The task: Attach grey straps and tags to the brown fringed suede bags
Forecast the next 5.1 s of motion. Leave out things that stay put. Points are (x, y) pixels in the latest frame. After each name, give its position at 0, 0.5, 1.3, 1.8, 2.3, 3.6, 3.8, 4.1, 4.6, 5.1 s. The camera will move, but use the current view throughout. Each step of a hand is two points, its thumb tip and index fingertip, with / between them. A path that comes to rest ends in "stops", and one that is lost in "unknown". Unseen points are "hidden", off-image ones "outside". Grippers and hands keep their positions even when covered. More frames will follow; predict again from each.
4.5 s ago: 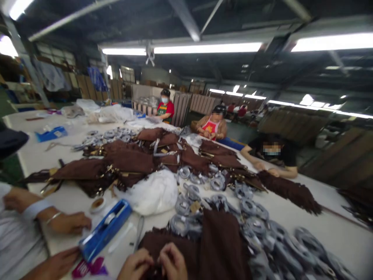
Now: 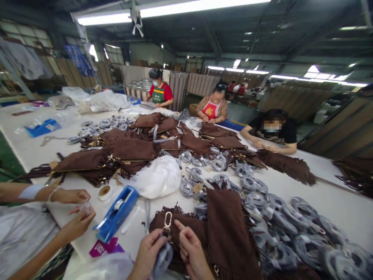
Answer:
coiled grey strap with gold clasp: (163, 255) (161, 257) (156, 260) (134, 257) outside (168, 277) (168, 279) (166, 276) stops
right hand: (179, 237)/(180, 243) (183, 167)/(184, 156) (172, 251)/(174, 256) (171, 255)/(170, 263) (171, 264)/(166, 252) (186, 236)/(184, 237) (185, 234)/(181, 236) (192, 233)/(186, 233) (182, 241)/(178, 240) (179, 250)/(174, 253)

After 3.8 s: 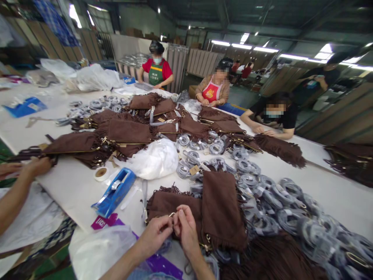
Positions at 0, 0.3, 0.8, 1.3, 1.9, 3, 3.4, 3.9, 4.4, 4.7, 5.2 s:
coiled grey strap with gold clasp: (163, 245) (161, 242) (162, 241) (163, 242) (164, 243) (166, 256) (175, 262) (170, 261) hidden hidden hidden
left hand: (173, 228)/(171, 235) (171, 219)/(167, 225) (172, 218)/(168, 224) (172, 221)/(169, 229) (171, 224)/(168, 232) (172, 238)/(168, 243) (159, 230)/(172, 222) (168, 201)/(169, 206) (164, 218)/(165, 222) (137, 227)/(147, 222) (142, 221)/(146, 217)
right hand: (179, 209)/(176, 210) (186, 208)/(181, 207) (177, 214)/(173, 213) (174, 221)/(169, 224) (173, 223)/(169, 228) (161, 253)/(160, 237) (173, 262)/(171, 254) (174, 245)/(168, 237) (184, 216)/(183, 220) (178, 218)/(174, 220) (205, 242)/(199, 239)

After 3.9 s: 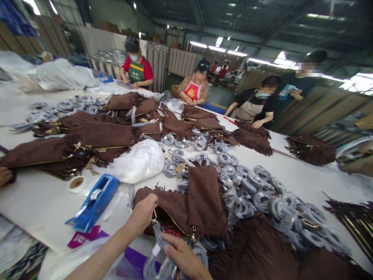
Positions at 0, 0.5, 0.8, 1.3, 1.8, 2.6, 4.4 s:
left hand: (155, 203)/(156, 208) (152, 221)/(153, 225) (123, 236)/(134, 228) (129, 229)/(134, 224) (125, 197)/(127, 200) (184, 257)/(184, 247) (138, 225)/(142, 224)
right hand: (162, 247)/(156, 239) (172, 215)/(172, 219) (167, 218)/(163, 222) (194, 236)/(188, 235) (199, 239)/(191, 227) (197, 246)/(192, 241) (204, 237)/(205, 247)

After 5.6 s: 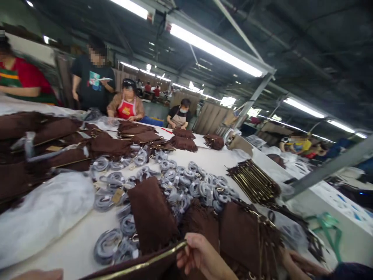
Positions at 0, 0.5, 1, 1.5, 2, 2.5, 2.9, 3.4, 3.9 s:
brown fringed suede bag: (140, 269) (203, 209) (234, 225) stops
brown fringed suede bag: (152, 215) (152, 215) (152, 215) (153, 210) (152, 233) (141, 243) (89, 256) (77, 273) (76, 272)
right hand: (185, 234)/(185, 248) (243, 188)/(241, 191) unknown

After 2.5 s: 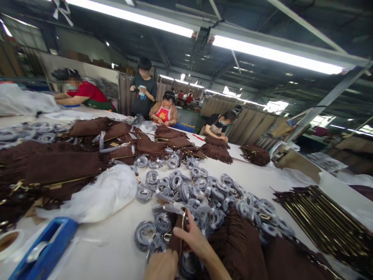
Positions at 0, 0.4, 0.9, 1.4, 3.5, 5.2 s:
brown fringed suede bag: (177, 241) (138, 235) (127, 245) (126, 244) (138, 255) (141, 251)
left hand: (171, 270)/(181, 255) (127, 248)/(145, 234) outside/(149, 279) outside/(128, 273) (77, 256)/(87, 253) outside
right hand: (177, 227)/(187, 210) (170, 246)/(172, 226) outside/(143, 269) outside/(145, 271) (143, 271)/(138, 275) outside/(169, 264)

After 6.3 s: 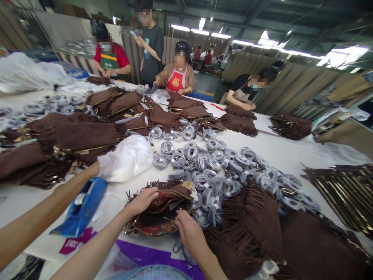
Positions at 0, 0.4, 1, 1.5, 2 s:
brown fringed suede bag: (160, 210) (159, 208) (154, 212) (163, 210) (167, 207)
left hand: (159, 194)/(160, 198) (159, 191)/(163, 194) (176, 206)/(183, 201) (173, 199)/(179, 205) (177, 199)/(179, 204)
right hand: (180, 222)/(174, 223) (184, 220)/(176, 221) (190, 197)/(186, 200) (191, 204)/(190, 208) (193, 204)/(192, 207)

